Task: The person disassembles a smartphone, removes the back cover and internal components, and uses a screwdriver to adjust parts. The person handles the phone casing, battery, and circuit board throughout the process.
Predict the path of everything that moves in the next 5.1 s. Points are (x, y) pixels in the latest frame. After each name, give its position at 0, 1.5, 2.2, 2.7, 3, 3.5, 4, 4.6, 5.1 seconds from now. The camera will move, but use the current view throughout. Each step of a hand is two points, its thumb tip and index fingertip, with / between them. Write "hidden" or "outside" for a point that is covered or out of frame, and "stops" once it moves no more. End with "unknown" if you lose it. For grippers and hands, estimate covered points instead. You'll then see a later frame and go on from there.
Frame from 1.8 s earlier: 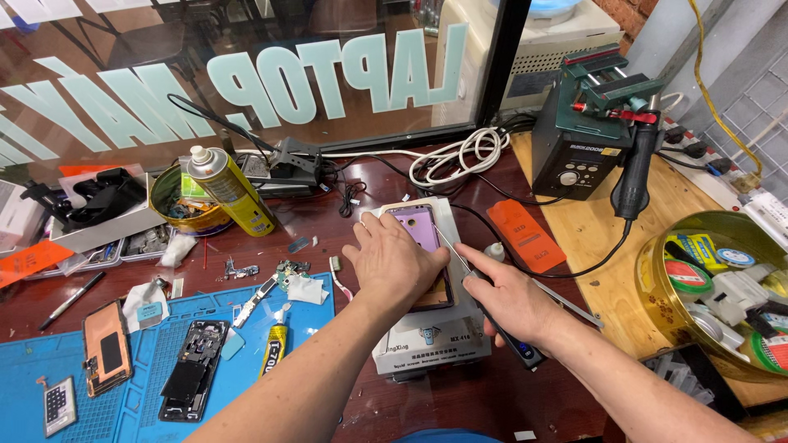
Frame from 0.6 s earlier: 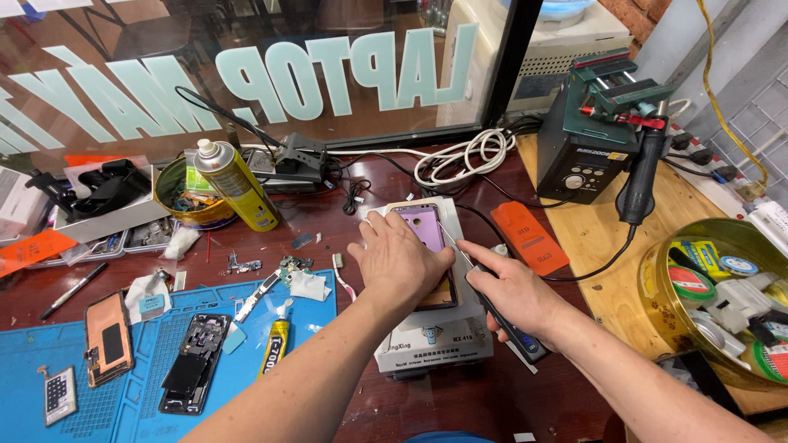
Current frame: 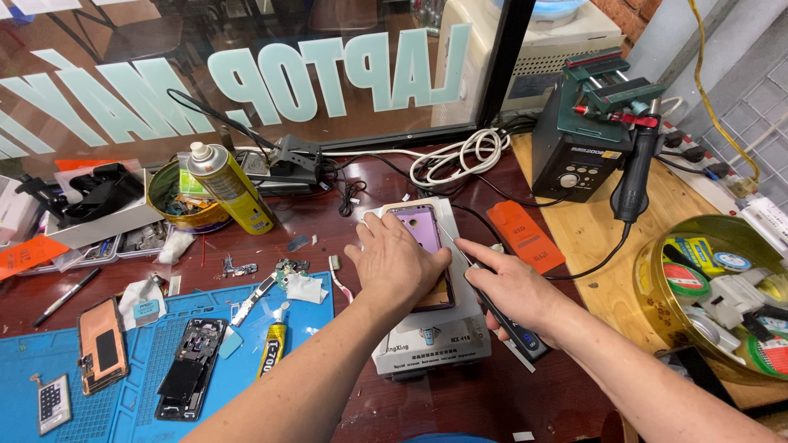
black electric rotary tool with thin metal shaft: (502, 320) (493, 307) (489, 312) (490, 318) (497, 327) (497, 319) (492, 305) (489, 306) (497, 296)
right hand: (464, 271)/(455, 242) (456, 262)/(448, 231) (452, 264)/(448, 230) (453, 269)/(449, 236) (460, 277)/(455, 243) (458, 272)/(449, 240) (455, 261)/(446, 231) (455, 259)/(449, 228) (456, 253)/(446, 226)

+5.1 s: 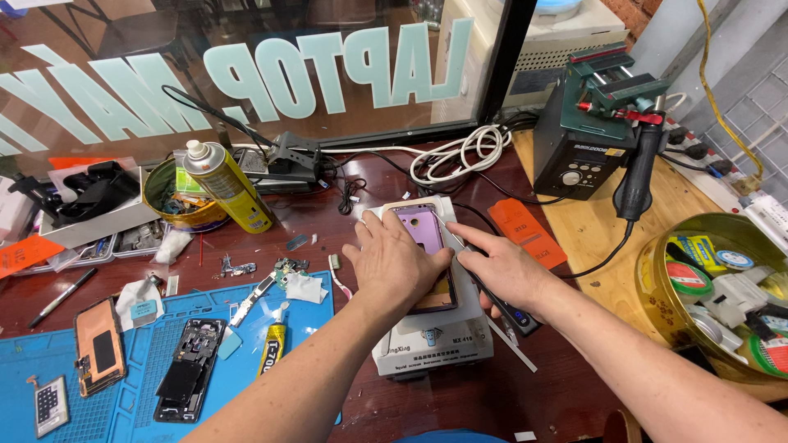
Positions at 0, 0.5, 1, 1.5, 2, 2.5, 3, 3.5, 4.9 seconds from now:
black electric rotary tool with thin metal shaft: (500, 298) (512, 286) (515, 236) (513, 227) (515, 234) (515, 240) (517, 243) (506, 225) (514, 228)
right hand: (459, 254)/(448, 225) (468, 250)/(454, 222) (474, 229)/(449, 207) (472, 222)/(437, 204) (474, 227)/(442, 208) (472, 232)/(444, 208) (478, 232)/(449, 210) (466, 224)/(431, 206) (475, 223)/(444, 207)

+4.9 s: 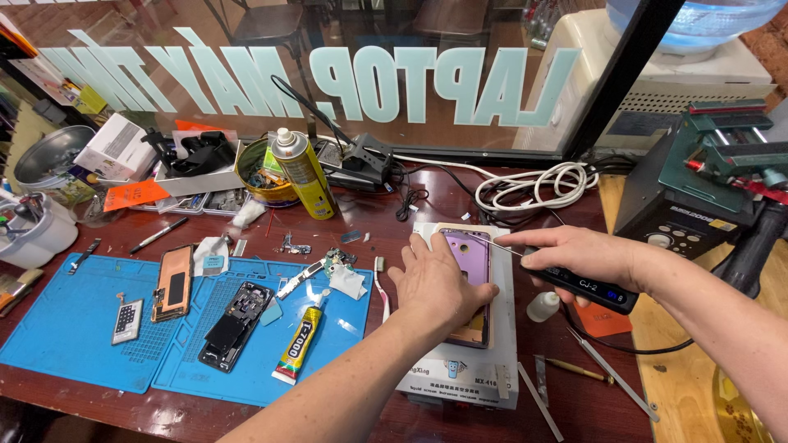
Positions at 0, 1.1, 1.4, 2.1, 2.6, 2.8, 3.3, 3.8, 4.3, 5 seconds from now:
black electric rotary tool with thin metal shaft: (566, 279) (559, 273) (564, 279) (572, 278) (545, 320) (508, 330) (485, 328) (467, 310) (556, 287) (556, 332)
left hand: (493, 294)/(437, 244) (496, 294)/(436, 239) (496, 295)/(437, 240) (489, 281)/(429, 221) (410, 284)/(402, 282) (370, 300)/(356, 296) (363, 263)/(350, 254) (357, 244)/(358, 235) (318, 254)/(323, 256) (396, 240)/(402, 233)
right hand: (523, 263)/(495, 238) (516, 260)/(491, 236) (521, 263)/(498, 241) (532, 248)/(505, 223) (489, 303)/(455, 276) (449, 315)/(421, 287) (427, 291)/(413, 260) (408, 279)/(400, 250) (506, 246)/(505, 218) (512, 291)/(508, 260)

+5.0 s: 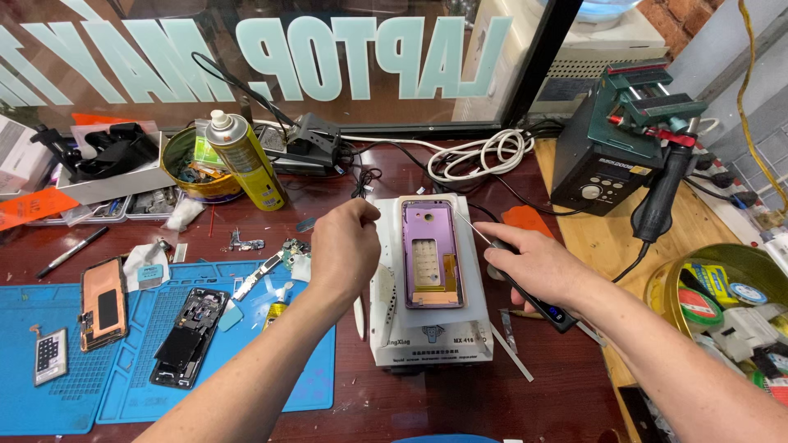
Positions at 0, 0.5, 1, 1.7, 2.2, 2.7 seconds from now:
black electric rotary tool with thin metal shaft: (527, 287) (542, 277) (533, 278) (517, 274) (512, 289) (517, 300)
left hand: (365, 223)/(370, 215) (348, 271)/(339, 235) (473, 279)/(401, 236) (472, 273)/(400, 236) (454, 274)/(399, 236) (456, 274)/(400, 234)
right hand: (484, 255)/(475, 228) (491, 249)/(475, 224) (486, 249)/(470, 223) (474, 250)/(456, 222) (477, 253)/(465, 226) (481, 258)/(470, 231)

